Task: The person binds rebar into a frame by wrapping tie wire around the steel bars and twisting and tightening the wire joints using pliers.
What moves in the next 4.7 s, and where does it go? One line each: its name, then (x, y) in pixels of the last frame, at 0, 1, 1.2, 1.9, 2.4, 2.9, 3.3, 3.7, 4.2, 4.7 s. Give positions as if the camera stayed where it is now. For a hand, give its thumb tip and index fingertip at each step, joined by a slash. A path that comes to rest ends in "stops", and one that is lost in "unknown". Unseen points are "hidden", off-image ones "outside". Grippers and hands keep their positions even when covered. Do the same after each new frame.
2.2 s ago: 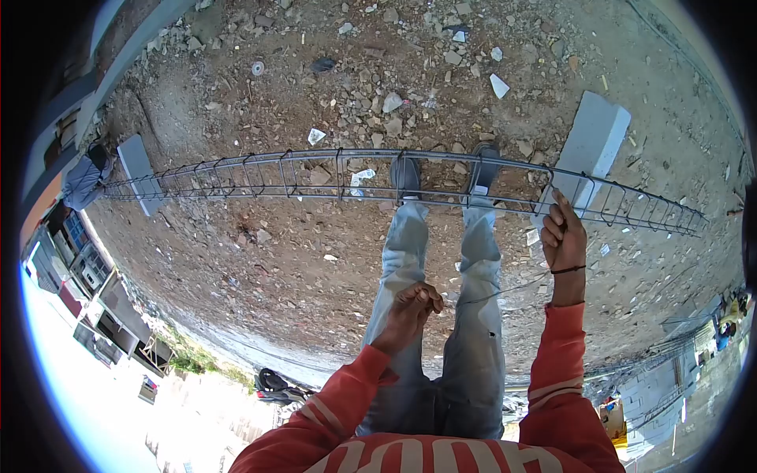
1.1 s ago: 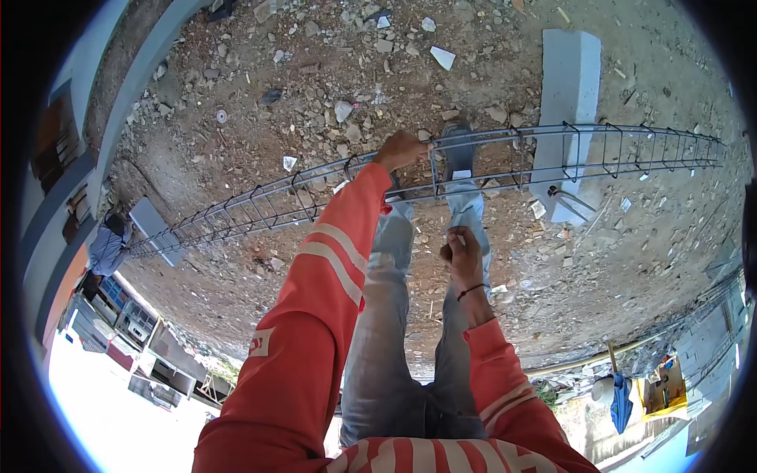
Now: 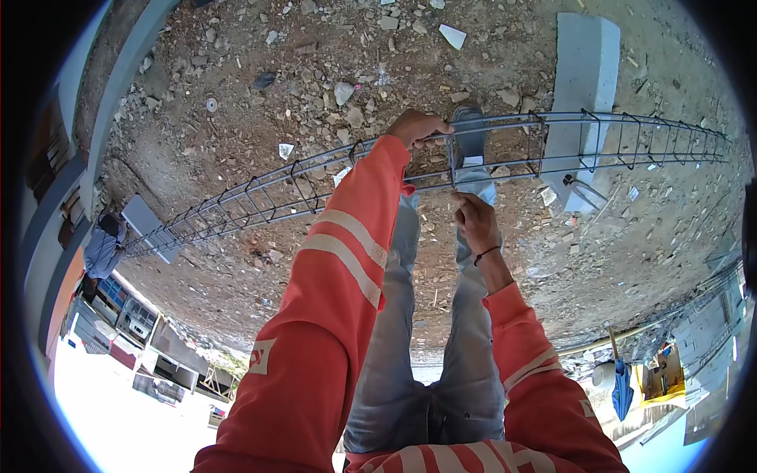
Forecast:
thin tie wire: (452, 177) (443, 139) (444, 138) (454, 138) (451, 125) (457, 132) (454, 134) (453, 142) (451, 136) (419, 113)
left hand: (459, 128)/(440, 140) (447, 130)/(444, 131) (445, 131)/(443, 127) (452, 132)/(442, 127) (453, 133)/(445, 130) (454, 133)/(446, 127) (456, 135)/(442, 131) (454, 136)/(446, 132) (439, 141)/(443, 131) (454, 140)/(422, 114)
right hand: (465, 197)/(455, 198) (445, 148)/(436, 157) (442, 145)/(434, 151) (462, 146)/(464, 151) (453, 117)/(456, 110) (461, 148)/(458, 130) (453, 143)/(451, 145) (461, 150)/(466, 150) (455, 143)/(461, 146) (420, 107)/(424, 103)

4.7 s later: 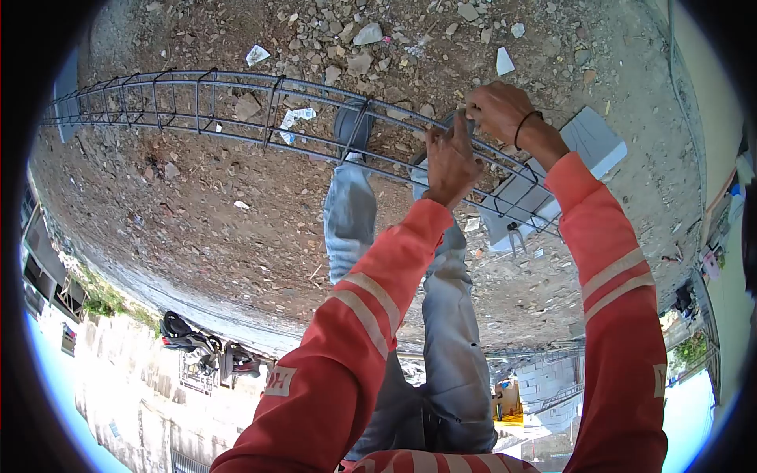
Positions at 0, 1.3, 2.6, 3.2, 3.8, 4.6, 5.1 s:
long steel pliers: (516, 238) (516, 238) (519, 262) (524, 197) (528, 118) (523, 139) (519, 169)
thin tie wire: (466, 116) (482, 181) (453, 156) (463, 153) (469, 148) stops
left hand: (477, 159)/(469, 119) (476, 160)/(474, 146) (458, 164)/(446, 155) (460, 148)/(462, 153) stops
right hand: (475, 113)/(479, 111) (492, 206)/(489, 209) (518, 259)/(522, 257) (544, 221)/(538, 196) (538, 128)/(521, 118) (527, 147)/(520, 134) (524, 180)/(514, 156)

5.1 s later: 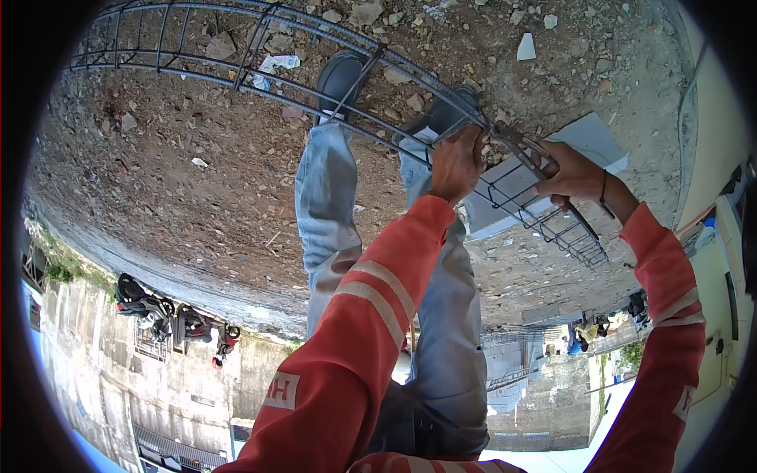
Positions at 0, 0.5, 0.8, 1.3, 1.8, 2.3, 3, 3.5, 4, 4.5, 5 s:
long steel pliers: (542, 168) (548, 139) (543, 141) (553, 141) (550, 145) (549, 123) (547, 133) (553, 126) (550, 126) (550, 137) (556, 128)
right hand: (546, 182)/(537, 153) (563, 145)/(546, 114) (565, 152)/(556, 127) (578, 150)/(566, 132) (567, 159)/(562, 142) (574, 126)/(567, 120) (565, 145)/(560, 123) (584, 132)/(565, 110) (579, 135)/(582, 128) (573, 160)/(585, 153) (583, 148)/(580, 113)

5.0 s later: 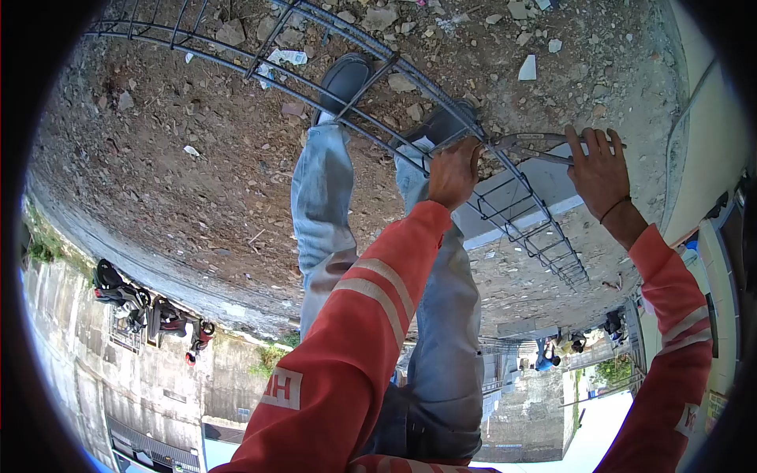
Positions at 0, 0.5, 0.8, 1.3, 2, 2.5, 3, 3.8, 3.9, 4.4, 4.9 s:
long steel pliers: (551, 148) (549, 151) (550, 168) (563, 181) (479, 373) (408, 364) (400, 337) (355, 199) (352, 194) (339, 188) (337, 227)
thin tie wire: (486, 144) (486, 148) (474, 149) (452, 162) (471, 260) (401, 281) (399, 250) (364, 137) (363, 135) (374, 98) (375, 122)
left hand: (477, 150)/(476, 147) (479, 150)/(478, 148) (465, 155)/(465, 148) (430, 157)/(437, 152) (468, 255)/(467, 259) (391, 280)/(400, 277) (394, 252)/(390, 247) (360, 139)/(357, 131) (357, 135)/(355, 127) (373, 96)/(371, 102) (385, 118)/(386, 125)
right hand: (576, 169)/(577, 136) (572, 167)/(585, 154) (570, 210)/(578, 205) (573, 220)/(580, 216) (452, 370)/(425, 367) (379, 356)/(383, 336) (379, 324)/(388, 316) (344, 200)/(340, 190) (344, 197)/(337, 189) (345, 189)/(337, 183) (334, 167)/(329, 161)

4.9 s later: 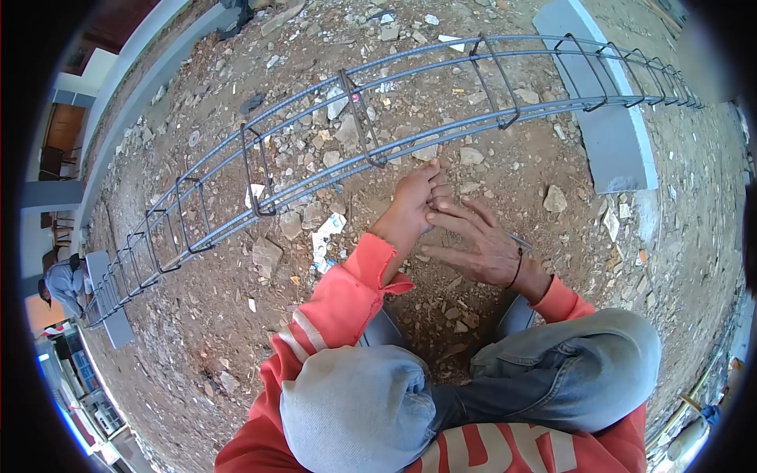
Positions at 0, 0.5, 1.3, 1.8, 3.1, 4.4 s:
thin tie wire: (435, 175) (473, 216) (467, 214) (541, 224) (493, 239) (528, 198)
left hand: (436, 161)/(445, 165) (462, 243)/(458, 257) (452, 179)/(467, 176) (511, 247)/(515, 262) (488, 246)/(482, 243) (493, 197)/(522, 183)
right hand: (454, 252)/(433, 239) (488, 186)/(494, 221) (480, 227)/(470, 238) (585, 186)/(577, 182) (516, 256)/(506, 243) (537, 209)/(530, 212)

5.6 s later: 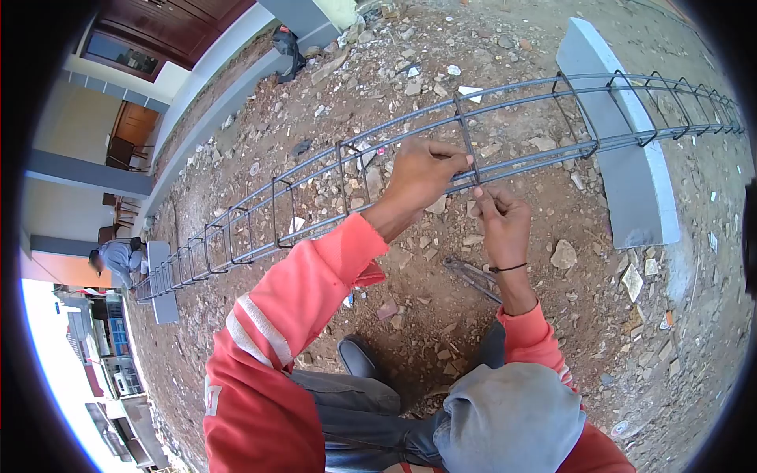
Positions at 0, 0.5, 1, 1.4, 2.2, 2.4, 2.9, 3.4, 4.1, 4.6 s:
thin tie wire: (475, 177) (476, 182) (481, 190) (482, 189) (498, 178) (481, 178) (482, 206) (502, 182) (486, 192) (492, 188)
left hand: (470, 163)/(463, 164) (478, 167)/(471, 169) (469, 159)/(467, 162) (470, 161)/(468, 162) (470, 176)/(470, 167) (471, 178)/(471, 169) (470, 195)/(477, 181) (482, 192)/(476, 181) (486, 123)/(482, 149) (469, 124)/(478, 146)
right hand: (477, 191)/(473, 197) (480, 188)/(474, 193) (491, 202)/(490, 206) (496, 200)/(494, 200) (514, 192)/(518, 180) (490, 188)/(483, 165) (491, 226)/(495, 226) (521, 184)/(523, 191) (489, 179)/(495, 187) (477, 297)/(483, 277)

